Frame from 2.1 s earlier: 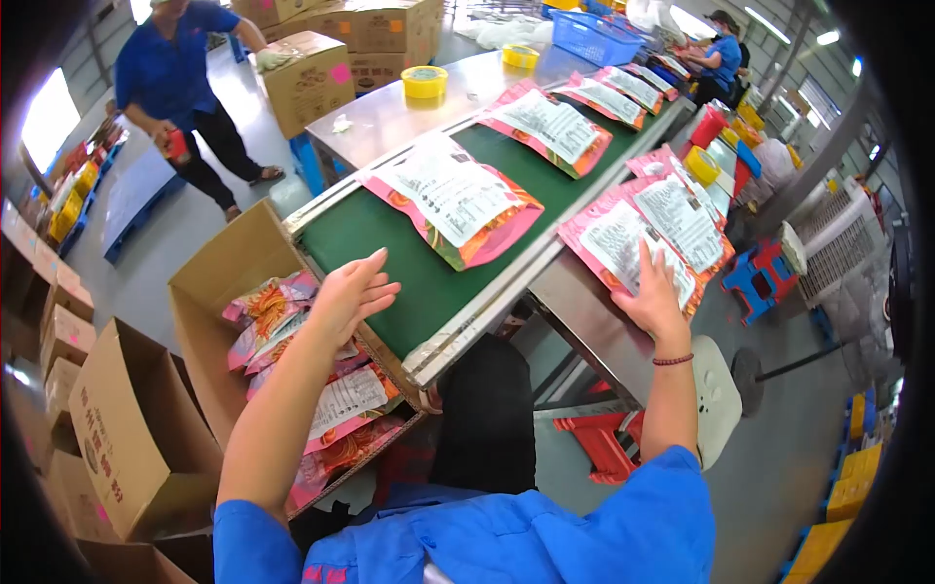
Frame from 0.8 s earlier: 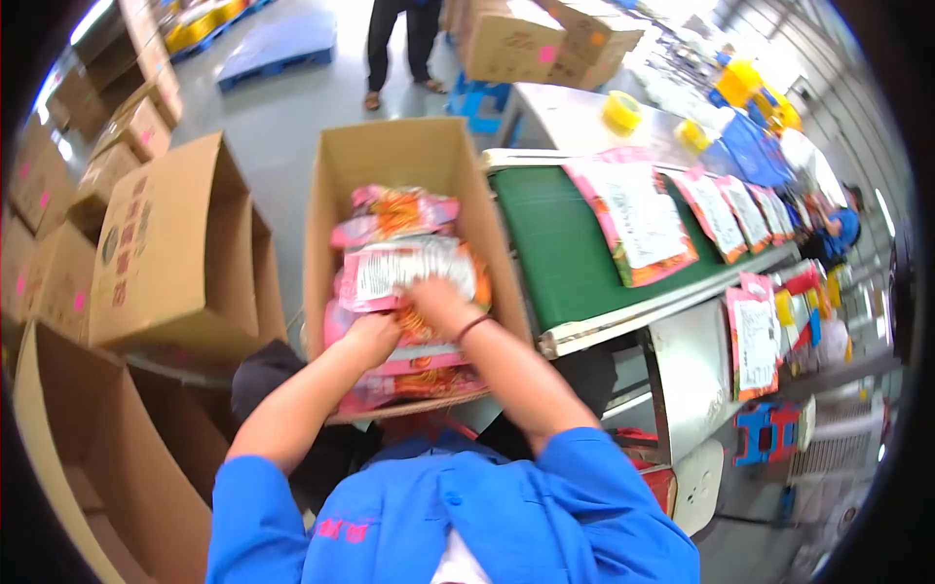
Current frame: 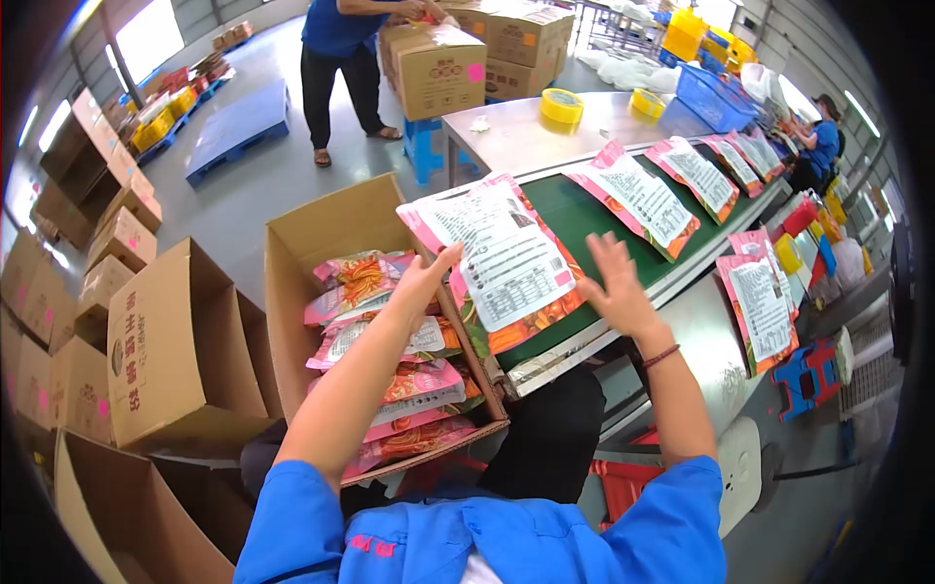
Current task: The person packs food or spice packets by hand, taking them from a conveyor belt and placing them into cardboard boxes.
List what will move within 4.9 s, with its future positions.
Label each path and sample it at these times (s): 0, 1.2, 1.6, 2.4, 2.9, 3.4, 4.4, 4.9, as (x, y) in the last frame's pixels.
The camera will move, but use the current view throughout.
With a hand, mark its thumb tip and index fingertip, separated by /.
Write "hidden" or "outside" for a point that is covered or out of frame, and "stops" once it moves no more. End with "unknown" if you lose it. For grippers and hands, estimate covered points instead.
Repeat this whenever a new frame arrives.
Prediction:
pink food packet: (497, 263) (344, 338) (362, 340) (343, 332) stops
pink food packet: (636, 200) (340, 275) (363, 291) stops
pink food packet: (695, 178) (695, 178) (695, 178) (541, 230) (427, 189) (341, 274) (351, 271) (351, 271)
pink food packet: (733, 164) (733, 164) (733, 164) (733, 164) (635, 191) (442, 113) (353, 243) (353, 243)
pink food packet: hidden (712, 163) (712, 163) (712, 163) (712, 163) (675, 169) (610, 182) (549, 191)
left hand: (460, 252)/(445, 253) (370, 359)/(366, 323) (387, 361)/(369, 343) (558, 233)/(543, 231) (428, 209)/(415, 191) (346, 285)/(349, 284) (362, 280)/(350, 253) (389, 364)/(368, 330)
right hand: (579, 289)/(597, 239) (358, 293)/(346, 268) (445, 236)/(450, 210) (579, 279)/(589, 234) (639, 223)/(641, 181) (492, 139)/(494, 118) (613, 212)/(631, 172) (566, 192)/(571, 185)

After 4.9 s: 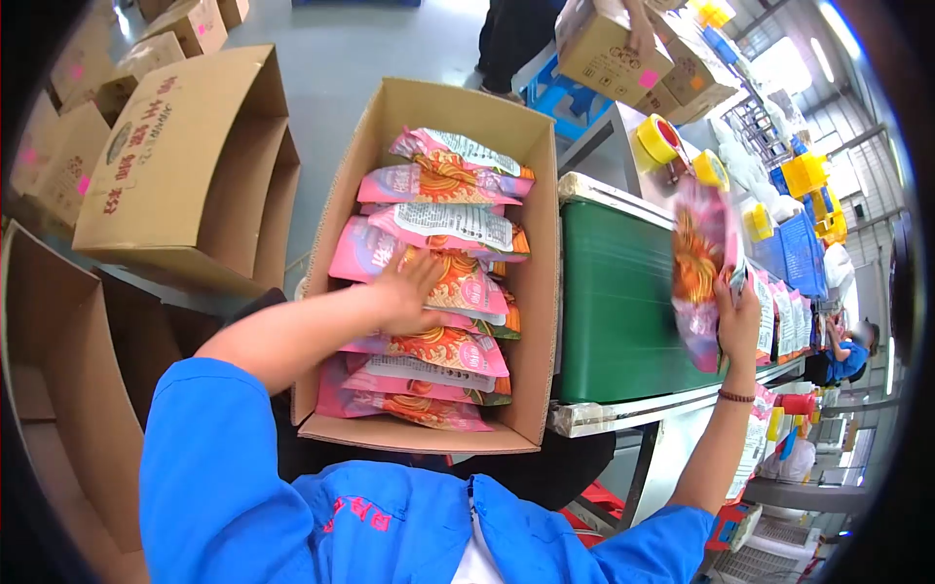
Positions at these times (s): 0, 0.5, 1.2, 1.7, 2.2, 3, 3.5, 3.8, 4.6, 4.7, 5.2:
pink food packet: (704, 270) (428, 251) stops
pink food packet: (810, 342) (810, 342) (730, 314) (760, 342) (718, 449) (707, 452) stops
pink food packet: hidden (809, 378) (809, 378) (809, 378) (809, 378) (809, 378) (720, 310) (802, 385) (748, 447) stops
pink food packet: hidden (817, 361) (817, 361) (817, 361) (817, 361) (817, 361) (817, 361) (817, 361) (690, 298) (688, 292) (641, 283)
left hand: (444, 319)/(437, 265) (346, 370)/(340, 336) (379, 391)/(376, 367) (286, 315)/(278, 292) (291, 292)/(276, 262) (274, 296)/(262, 265) (262, 298)/(251, 274) (265, 298)/(256, 275) (277, 303)/(272, 281) stops
right hand: (719, 286)/(722, 280) (428, 296)/(435, 246) (702, 323)/(752, 308) (758, 380)/(789, 363) (695, 474)/(725, 472) (714, 437)/(746, 449) (703, 333)/(721, 306) (787, 429)/(801, 414) (669, 343)/(725, 315) (677, 333)/(728, 312) (638, 368)/(689, 347)

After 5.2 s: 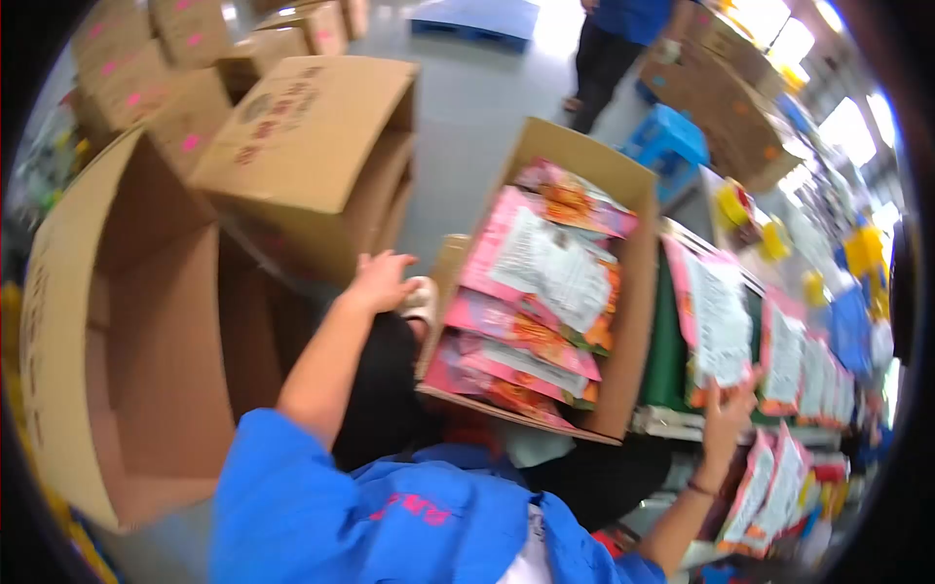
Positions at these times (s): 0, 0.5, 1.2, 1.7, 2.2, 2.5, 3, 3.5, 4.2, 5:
pink food packet: (713, 321) (678, 290) (787, 489) (782, 479) stops
pink food packet: (782, 358) (782, 358) (782, 358) (679, 289) (737, 326) (771, 365) (752, 338) (725, 310) (667, 282) (476, 370)
pink food packet: (812, 380) (812, 380) (812, 380) (812, 380) (812, 380) (812, 380) (812, 380) (812, 380) (743, 334) (507, 354)
open cardboard box: (307, 161) (307, 161) (307, 161) (301, 149) (316, 144) (354, 122) (544, 241) (542, 273) (542, 290) (542, 290)
left hand: (414, 286)/(407, 262) (418, 288)/(414, 262) (471, 245)/(469, 235) (398, 224)/(400, 208) (338, 216)/(334, 217) (390, 52)/(387, 42) (508, 269)/(507, 264) (508, 411)/(509, 401) (693, 292)/(683, 287) (503, 382)/(500, 378)
right hand: (707, 384)/(748, 371) (718, 348)/(728, 339) (769, 518)/(780, 516) (679, 334)/(718, 293) (755, 363)/(775, 341) (771, 374)/(790, 354) (761, 371)/(782, 347) (745, 373)/(765, 346) (766, 358)/(777, 337) (515, 366)/(510, 347)

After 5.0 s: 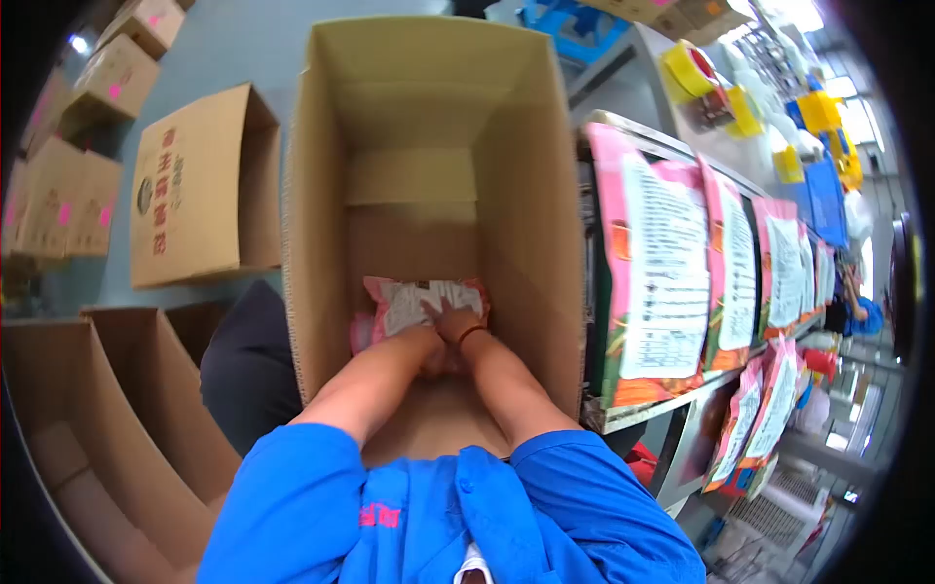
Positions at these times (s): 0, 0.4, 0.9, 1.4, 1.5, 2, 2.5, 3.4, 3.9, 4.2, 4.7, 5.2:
pink food packet: (774, 401) (774, 401) (774, 401) (774, 401) (774, 401) (774, 401) (774, 401) (774, 401) (774, 401) (774, 401) (781, 388) (803, 288)
pink food packet: (394, 339) (428, 358) stops
pink food packet: (427, 304) (435, 324) stops
pink food packet: (650, 263) (650, 263) (510, 285) (417, 236) (400, 278) (411, 289) (424, 302) stops
pink food packet: (730, 263) (730, 263) (634, 260) (393, 147) (387, 165) hidden hidden hidden (431, 269) stops
pink food packet: (782, 263) (782, 263) (782, 263) (782, 263) (782, 263) (782, 263) (556, 208) (393, 252) (412, 235) stops
pink food packet: hidden (786, 267) (786, 267) (786, 267) (786, 267) (786, 267) (721, 216) (430, 213) (431, 204) stops
pink food packet: hidden (809, 279) (809, 279) (809, 279) (809, 279) (809, 279) (809, 279) (809, 279) (809, 279) (696, 228) (690, 227) (412, 127)
left hand: (428, 345)/(426, 336) (516, 263)/(559, 277) (555, 322)/(545, 285) (413, 249)/(425, 219) (408, 287)/(419, 259) (529, 216)/(545, 227) (560, 232)/(546, 188) (416, 243)/(421, 227) (456, 211)/(449, 193) (661, 255)/(644, 227) (731, 271)/(718, 253) (417, 129)/(417, 127)
right hand: (437, 321)/(426, 298) (545, 397)/(539, 381) (597, 282)/(663, 209) (442, 153)/(422, 105) (415, 185)/(403, 159) (456, 193)/(481, 110) (743, 287)/(774, 261) (434, 227)/(423, 196) (732, 175)/(740, 139) (739, 330)/(759, 311) (777, 383)/(789, 373) (860, 362)/(867, 339)

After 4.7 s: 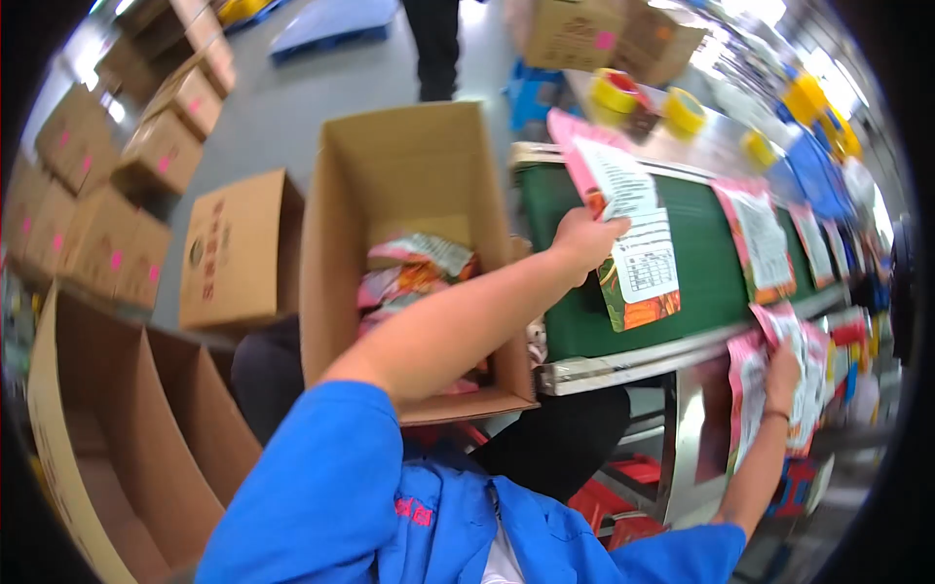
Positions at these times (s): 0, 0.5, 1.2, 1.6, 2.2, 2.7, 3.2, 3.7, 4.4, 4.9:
pink food packet: (749, 397) (749, 397) (749, 397) (749, 397) (749, 397) (749, 397) (749, 397) (749, 397) (763, 391) (472, 199)
pink food packet: (789, 358) (737, 221) (417, 213) stops
pink food packet: (621, 219) (393, 192) (409, 241) stops
pink food packet: (757, 237) (757, 237) (757, 237) (651, 248) (481, 213) (415, 367) (419, 360) (411, 382) hidden hidden
pink food packet: (812, 245) (812, 245) (812, 245) (812, 245) (753, 222) (758, 231) (477, 203) (437, 339) hidden hidden
left hand: (625, 222)/(619, 217) (395, 192)/(397, 191) (439, 233)/(438, 229) (551, 219)/(548, 240) (496, 187)/(497, 189) (407, 381)/(405, 375) (409, 390)/(409, 383) (393, 387)/(398, 381) (642, 422)/(646, 357) (458, 254)/(443, 201)
right hand: (779, 351)/(790, 336) (818, 245)/(819, 222) (387, 225)/(390, 199) (648, 268)/(681, 232) (738, 236)/(757, 206) (740, 211)/(746, 201) (502, 190)/(505, 180) (409, 363)/(399, 344) (763, 443)/(774, 424) (760, 385)/(781, 368)

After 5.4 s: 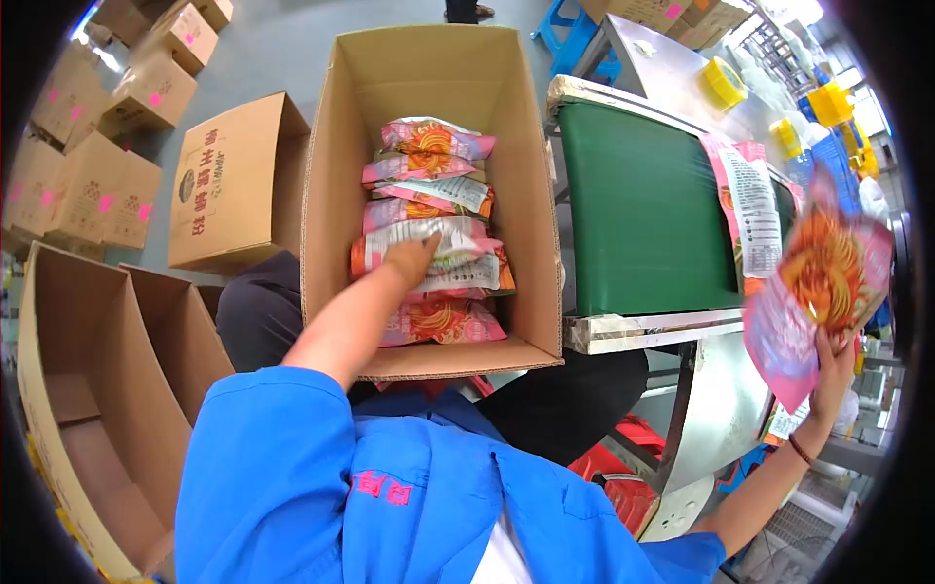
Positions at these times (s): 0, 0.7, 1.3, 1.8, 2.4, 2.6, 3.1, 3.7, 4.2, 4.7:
pink food packet: (811, 292) (430, 209) (426, 221) stops
pink food packet: (745, 204) (745, 204) (635, 187) (422, 100) (399, 189) (419, 194) (415, 192) stops
pink food packet: (840, 275) (840, 275) (763, 205) (746, 133) (445, 150) (434, 151) stops
pink food packet: (857, 283) (857, 283) (857, 283) (857, 283) (857, 283) (857, 283) (722, 209) (689, 209) (443, 59) (401, 142)
pink food packet: (837, 255) (837, 255) (837, 255) (837, 255) (837, 255) (837, 255) (837, 255) (794, 229) (765, 201) (374, 57)
left hand: (414, 255)/(436, 231) (458, 281)/(468, 277) (633, 191)/(612, 201) (415, 127)/(417, 131) (411, 217)/(414, 217) (410, 220)/(409, 219) (632, 144)/(625, 152) (720, 211)/(711, 200) (423, 60)/(430, 42) (396, 144)/(400, 144)
right hand: (821, 333)/(831, 312) (445, 215)/(442, 214) (755, 237)/(786, 202) (763, 157)/(765, 143) (452, 187)/(450, 172) (471, 138)/(469, 133) (736, 265)/(777, 268) (768, 259)/(796, 243) (769, 208)/(775, 187) (414, 48)/(404, 38)

